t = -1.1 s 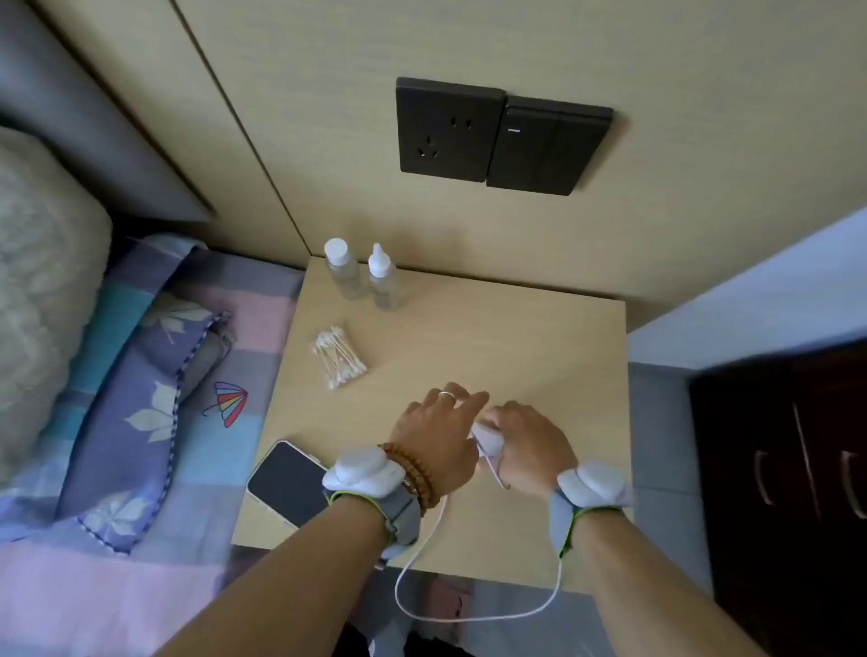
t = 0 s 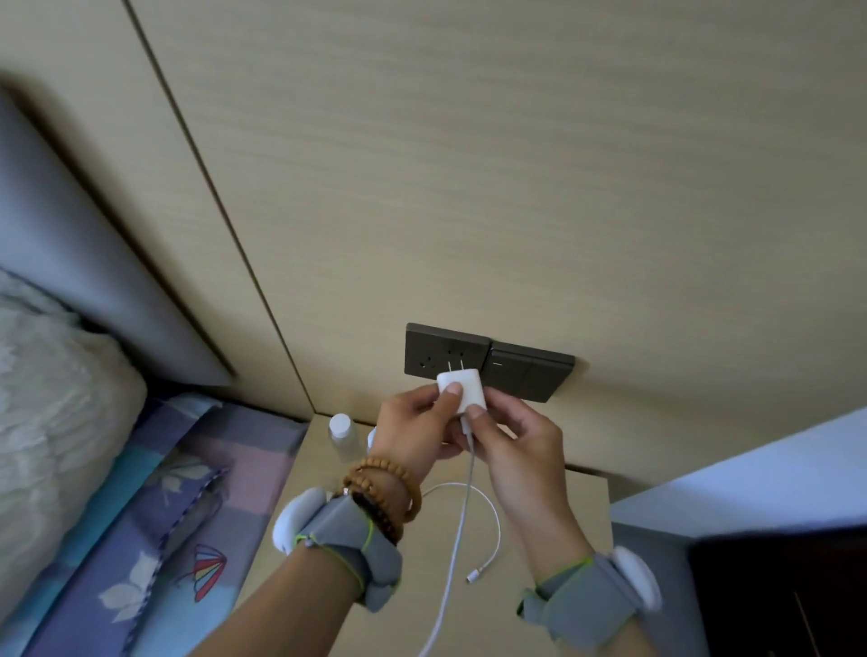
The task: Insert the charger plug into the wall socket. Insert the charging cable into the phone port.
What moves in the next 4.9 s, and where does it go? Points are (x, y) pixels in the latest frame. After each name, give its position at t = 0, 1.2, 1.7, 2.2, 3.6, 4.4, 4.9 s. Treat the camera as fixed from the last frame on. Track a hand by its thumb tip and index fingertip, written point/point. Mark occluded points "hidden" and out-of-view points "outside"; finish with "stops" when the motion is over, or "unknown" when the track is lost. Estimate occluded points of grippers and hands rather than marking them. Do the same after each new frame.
white charger plug: (462, 390) (455, 376) stops
white charging cable: (451, 569) (252, 421) (254, 416) (253, 419) (279, 489) (303, 534) (363, 484)
smartphone in a white case: outside outside outside outside outside outside (537, 599)
left hand: (456, 385)/(468, 393) (458, 364)/(458, 382) (455, 365)/(457, 378) (454, 343)/(443, 380) outside/(312, 607) outside/(432, 637) (459, 652)/(485, 591)
right hand: (470, 406)/(463, 387) (455, 393)/(456, 366) (457, 395)/(460, 364) (461, 390)/(456, 405) outside outside (543, 631)/(532, 630)

